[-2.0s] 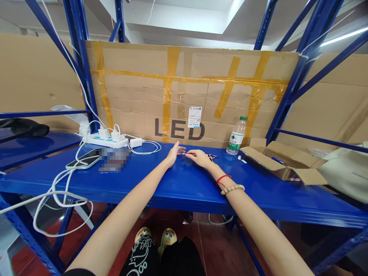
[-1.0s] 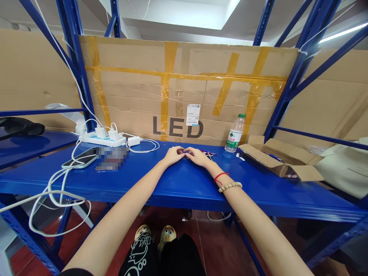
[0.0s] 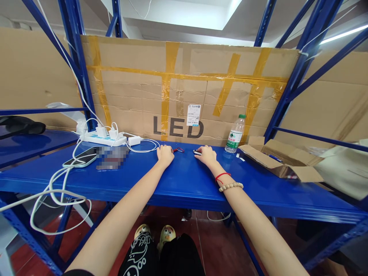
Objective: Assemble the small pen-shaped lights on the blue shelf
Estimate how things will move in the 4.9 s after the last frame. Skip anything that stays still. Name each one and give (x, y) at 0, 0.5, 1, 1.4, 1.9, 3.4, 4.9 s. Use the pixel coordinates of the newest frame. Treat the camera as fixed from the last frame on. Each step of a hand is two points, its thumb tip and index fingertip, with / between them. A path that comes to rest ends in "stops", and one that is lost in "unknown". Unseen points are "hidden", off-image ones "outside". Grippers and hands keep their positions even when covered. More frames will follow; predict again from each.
red pen-shaped light: (177, 150) (171, 148) (165, 148) stops
white pen-shaped light: (198, 153) (197, 155) (189, 151) (186, 151) (188, 153) (187, 155) (176, 150)
left hand: (170, 153)/(173, 153) (169, 152)/(168, 152) (178, 147)/(179, 149) (182, 148)/(183, 153) (179, 143)/(183, 150) (184, 154)/(186, 153) (172, 149)/(173, 148)
right hand: (195, 155)/(196, 151) (198, 155)/(198, 154) (189, 151)/(187, 151) (189, 149)/(186, 153) (184, 153)/(183, 155) (186, 157)/(183, 157) (197, 155)/(196, 152)

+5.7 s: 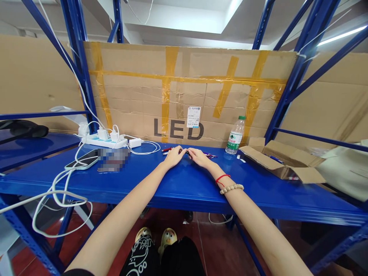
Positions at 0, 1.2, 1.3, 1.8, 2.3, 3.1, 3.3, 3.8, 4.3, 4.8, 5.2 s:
left hand: (186, 149)/(184, 153) (173, 141)/(179, 149) stops
right hand: (189, 150)/(186, 156) (184, 156)/(187, 159) stops

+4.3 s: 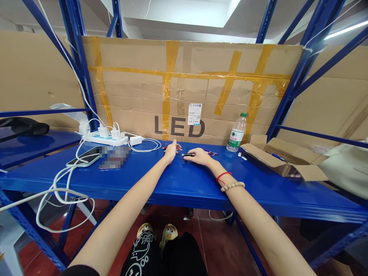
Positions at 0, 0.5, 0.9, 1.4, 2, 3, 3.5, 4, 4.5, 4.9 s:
black pen-shaped light: (190, 155) (190, 155) (190, 153) (187, 154) (185, 154) (176, 149) hidden hidden hidden hidden
red pen-shaped light: hidden hidden hidden hidden hidden (202, 151) (199, 152) (193, 152) stops
left hand: (175, 139)/(181, 148) (175, 139)/(181, 148) (176, 139)/(181, 148) (191, 155)/(187, 154) (184, 154)/(184, 154) (172, 150)/(171, 149) (177, 147)/(178, 147) (179, 147)/(181, 147) (179, 144)/(181, 147) (178, 143)/(181, 147)
right hand: (184, 157)/(187, 160) (184, 156)/(186, 160) (185, 155)/(186, 157) (187, 158)/(186, 157) (190, 157)/(187, 153) (201, 154)/(205, 152) (200, 154)/(200, 152) (192, 154)/(192, 154) (188, 153)/(188, 152) (186, 153)/(185, 154)

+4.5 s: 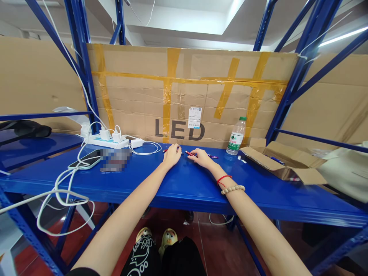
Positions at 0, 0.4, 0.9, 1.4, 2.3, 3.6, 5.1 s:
left hand: (180, 147)/(181, 150) (179, 146)/(181, 150) (178, 145)/(181, 148) (173, 141)/(180, 147) stops

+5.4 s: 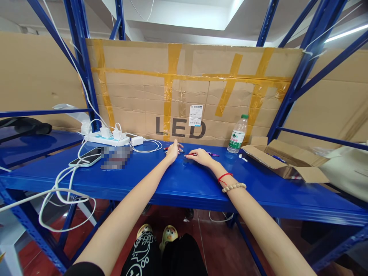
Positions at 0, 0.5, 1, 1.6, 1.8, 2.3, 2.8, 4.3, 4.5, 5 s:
red pen-shaped light: (191, 155) (189, 153) (187, 154) (187, 155) (185, 153) (181, 151) hidden hidden hidden hidden
purple pen-shaped light: hidden hidden hidden hidden hidden (200, 154) (190, 153) stops
left hand: (175, 138)/(183, 148) (175, 138)/(183, 148) (186, 147)/(187, 149) (185, 156)/(186, 154) (182, 155)/(183, 154) (176, 150)/(177, 149) (187, 150)/(186, 153) (181, 141)/(185, 148) stops
right hand: (185, 156)/(187, 159) (188, 152)/(187, 156) (188, 152)/(188, 159) (193, 157)/(192, 153) (196, 155)/(199, 150) (200, 155)/(200, 155) (188, 157)/(189, 154) (187, 153)/(187, 157) stops

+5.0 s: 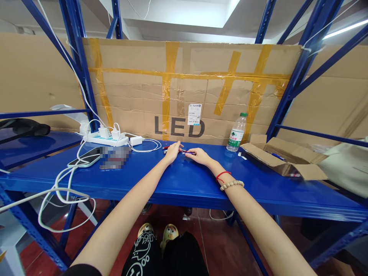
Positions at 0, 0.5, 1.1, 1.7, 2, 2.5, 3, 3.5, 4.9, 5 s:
left hand: (179, 141)/(184, 147) (179, 141)/(184, 148) (180, 140)/(184, 148) (179, 141)/(185, 148) (179, 140)/(184, 148) (179, 140)/(185, 148) (179, 141)/(185, 148) (179, 141)/(185, 148) (186, 150)/(186, 149) (184, 148)/(185, 148)

